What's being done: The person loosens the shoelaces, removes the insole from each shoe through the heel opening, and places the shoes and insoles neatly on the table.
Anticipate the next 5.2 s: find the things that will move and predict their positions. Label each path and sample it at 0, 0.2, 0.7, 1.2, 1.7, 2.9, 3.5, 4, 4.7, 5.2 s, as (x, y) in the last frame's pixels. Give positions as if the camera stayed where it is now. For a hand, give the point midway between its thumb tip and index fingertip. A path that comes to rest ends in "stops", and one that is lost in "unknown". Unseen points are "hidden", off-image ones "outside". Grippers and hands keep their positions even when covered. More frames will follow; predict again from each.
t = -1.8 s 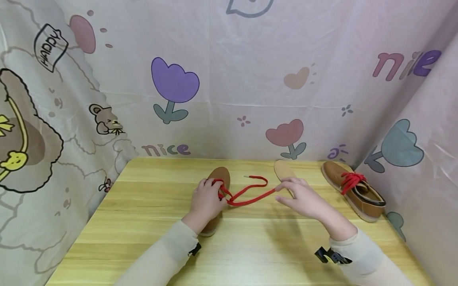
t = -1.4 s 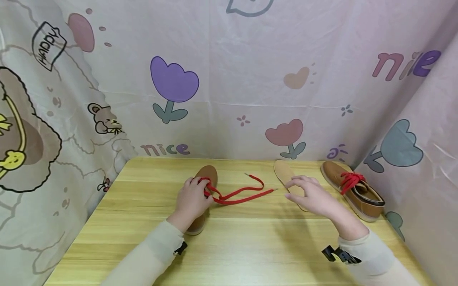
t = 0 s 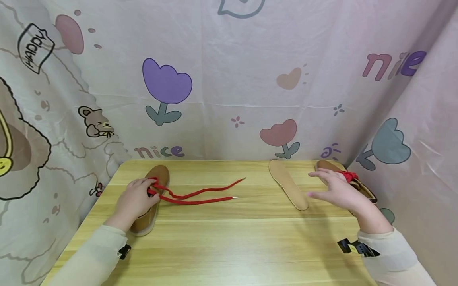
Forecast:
brown shoe with red laces: (150, 199) (143, 199) (134, 199) (127, 199) (122, 199) (118, 197) stops
left hand: (150, 189) (143, 189) (132, 189) (126, 190) (121, 189) (119, 186) (129, 185) (139, 189) (154, 195) (165, 196)
right hand: (305, 186) (309, 184) (319, 181) (327, 180) (335, 176) (342, 174) (342, 175) (342, 178) (341, 183) (341, 185)

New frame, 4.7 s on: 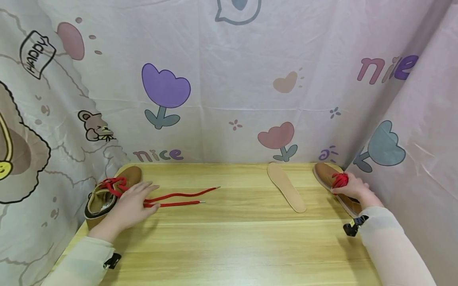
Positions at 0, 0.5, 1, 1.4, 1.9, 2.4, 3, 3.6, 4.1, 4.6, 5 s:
brown shoe with red laces: (344, 190) (344, 190) (345, 190) (345, 190) (341, 190) (338, 193) (331, 192) (320, 191) (309, 193) (298, 194) (291, 197)
left hand: (153, 197) (163, 199) (171, 199) (176, 199) (186, 198) (195, 198) (208, 196) (223, 195) (235, 193) unknown
right hand: (338, 184) (338, 186) (339, 188) (340, 188) (338, 188) (336, 188) (328, 190) (317, 191) (306, 191) (294, 193) (288, 196)

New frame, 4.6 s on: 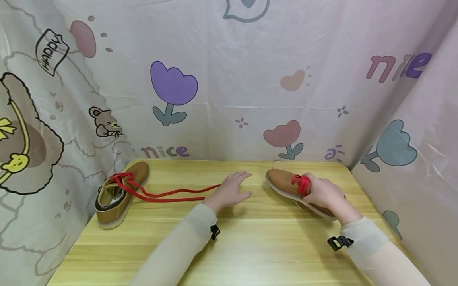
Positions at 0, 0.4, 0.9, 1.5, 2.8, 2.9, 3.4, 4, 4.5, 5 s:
brown shoe with red laces: (303, 192) (296, 195) (287, 197) (276, 200) (253, 208) (251, 209) (247, 210) (244, 214) stops
right hand: (300, 191) (294, 194) (284, 196) (273, 200) (246, 209) (245, 210) (241, 213) (239, 217) (244, 215) (261, 213)

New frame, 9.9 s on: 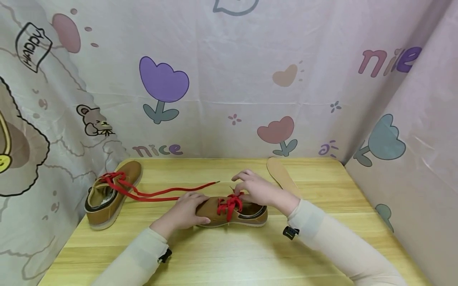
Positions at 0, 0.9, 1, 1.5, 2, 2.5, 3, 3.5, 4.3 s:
right hand: (233, 199) (243, 171) (242, 174) (235, 198) (230, 201) (242, 177) (261, 149) (246, 175) (237, 182)

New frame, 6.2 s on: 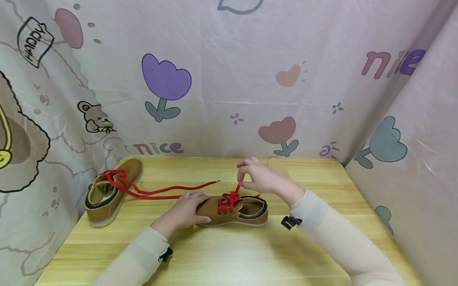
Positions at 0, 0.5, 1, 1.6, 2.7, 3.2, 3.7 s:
right hand: (236, 185) (235, 200) (226, 201) (229, 190) (229, 188) (238, 171) (241, 181)

